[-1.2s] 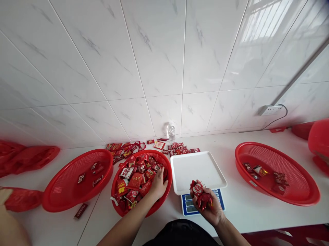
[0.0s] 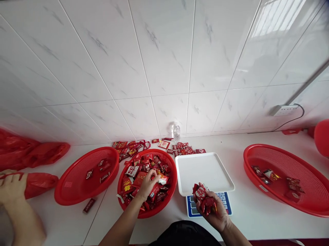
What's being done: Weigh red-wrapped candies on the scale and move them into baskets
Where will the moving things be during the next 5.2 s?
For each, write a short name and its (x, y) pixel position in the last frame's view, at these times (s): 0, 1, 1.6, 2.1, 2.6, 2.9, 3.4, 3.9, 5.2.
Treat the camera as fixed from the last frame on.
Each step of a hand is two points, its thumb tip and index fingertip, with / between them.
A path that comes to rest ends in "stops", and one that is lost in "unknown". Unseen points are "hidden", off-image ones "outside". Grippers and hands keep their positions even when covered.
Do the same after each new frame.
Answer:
handful of red-wrapped candies: (204, 199) (208, 202) (205, 202) (205, 203) (208, 199) (220, 189) (269, 179) stops
left hand: (159, 177)/(157, 178) (160, 179)/(164, 171) (164, 186)/(169, 173) (168, 187)/(168, 186) (164, 170)/(163, 169) (160, 168)/(161, 168) (165, 172)/(165, 172) (161, 179)/(160, 180) (169, 198)/(169, 185)
right hand: (206, 192)/(201, 184) (208, 194)/(203, 186) (206, 195)/(200, 186) (206, 195)/(200, 186) (209, 192)/(204, 184) (224, 184)/(220, 176) (271, 174)/(266, 169) (299, 183)/(290, 180) (199, 189)/(197, 185)

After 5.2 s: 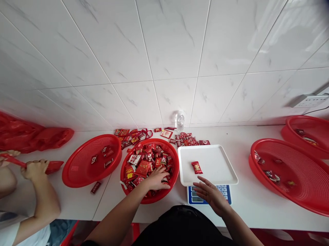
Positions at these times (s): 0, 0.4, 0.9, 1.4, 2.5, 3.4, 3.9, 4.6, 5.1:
handful of red-wrapped candies: hidden hidden hidden hidden (192, 171) (196, 172) stops
left hand: (169, 188)/(170, 175) (166, 173)/(168, 173) (171, 158)/(170, 151) (168, 163)/(170, 160) (193, 163)/(193, 162) (195, 182)/(194, 165) (195, 181)/(195, 165) (171, 169)/(171, 162) (166, 166)/(166, 167)
right hand: (201, 182)/(199, 176) (201, 182)/(198, 178) (204, 185)/(200, 181) (202, 186)/(199, 183) (204, 186)/(201, 181) (199, 184)/(197, 175) (212, 178)/(207, 169) (198, 178)/(195, 165) (201, 182)/(199, 172)

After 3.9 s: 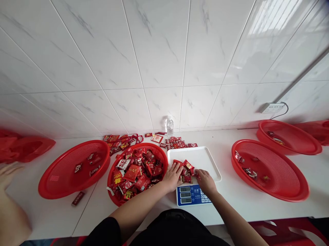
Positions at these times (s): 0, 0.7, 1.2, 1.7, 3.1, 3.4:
handful of red-wrapped candies: (187, 174) (184, 174) (184, 175) (178, 176) (184, 173) (184, 171)
left hand: (183, 183)/(183, 167) (161, 173)/(161, 165) (156, 170)/(156, 172) (171, 182)/(172, 185) (181, 183)/(178, 163) (184, 181)/(181, 164)
right hand: (199, 178)/(194, 170) (186, 179)/(183, 167) (188, 182)/(187, 173) (180, 179)/(175, 181) (190, 184)/(190, 163) (189, 180)/(187, 162)

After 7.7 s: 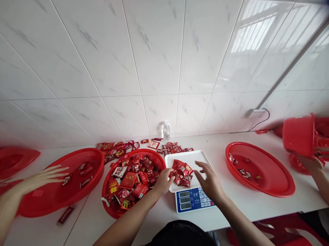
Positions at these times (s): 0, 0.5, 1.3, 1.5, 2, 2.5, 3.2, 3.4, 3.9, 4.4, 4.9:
handful of red-wrapped candies: (182, 176) (181, 175) (184, 173) (185, 170) (179, 180) (171, 196) (172, 197) (173, 198) (177, 191) (167, 200) (167, 200)
left hand: (173, 177)/(175, 171) (177, 180)/(179, 171) (183, 178)/(183, 162) (182, 174)/(184, 165) (177, 172)/(181, 173) (173, 184)/(174, 185) (173, 186)/(173, 187) (175, 189)/(175, 187) (179, 179)/(179, 181) (169, 187)/(171, 189) (169, 186)/(171, 189)

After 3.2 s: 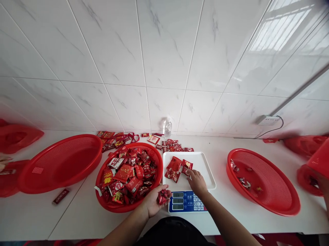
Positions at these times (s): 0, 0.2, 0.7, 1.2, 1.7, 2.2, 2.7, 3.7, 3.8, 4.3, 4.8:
handful of red-wrapped candies: (164, 197) (166, 198) (170, 192) (159, 200) (159, 200) (158, 201) (157, 196) (81, 158) stops
large red candy packet: (174, 165) (174, 165) (174, 165) (174, 165) (173, 164) (173, 173) (157, 181) hidden hidden hidden hidden
left hand: (167, 185)/(167, 186) (169, 189)/(169, 187) (174, 180)/(174, 182) (163, 186)/(164, 188) (163, 185)/(165, 188) (161, 186)/(163, 189) (158, 182)/(161, 184) (47, 164)/(59, 163) (64, 160)/(72, 159) (156, 188)/(157, 175) (158, 175)/(156, 174)
right hand: (189, 177)/(186, 171) (188, 179)/(186, 176) (178, 187)/(176, 184) (189, 166)/(188, 164) (167, 181)/(168, 164) (174, 174)/(172, 167) (155, 196)/(155, 177) (175, 198)/(178, 185) (174, 198)/(177, 184) (177, 203)/(176, 189) (183, 202)/(180, 191)

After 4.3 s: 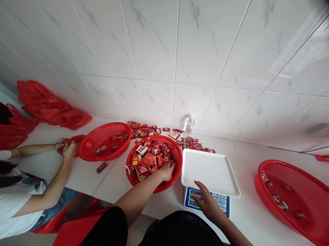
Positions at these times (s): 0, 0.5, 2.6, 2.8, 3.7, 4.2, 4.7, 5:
dark red candy packet: hidden hidden (203, 176) (203, 177) (205, 177) (206, 176) (186, 182) (174, 186)
left hand: (174, 177)/(176, 165) (178, 166)/(175, 165) (175, 168)/(173, 164) (174, 168)/(173, 165) (188, 157)/(190, 157) (190, 164)/(191, 158) (190, 175)/(193, 173) (178, 178)/(181, 179)
right hand: (195, 195)/(194, 182) (202, 195)/(199, 184) (204, 186)/(202, 175) (204, 187)/(201, 175) (207, 182)/(205, 175) (212, 179)/(211, 171) (196, 180)/(192, 172) (196, 174)/(191, 167)

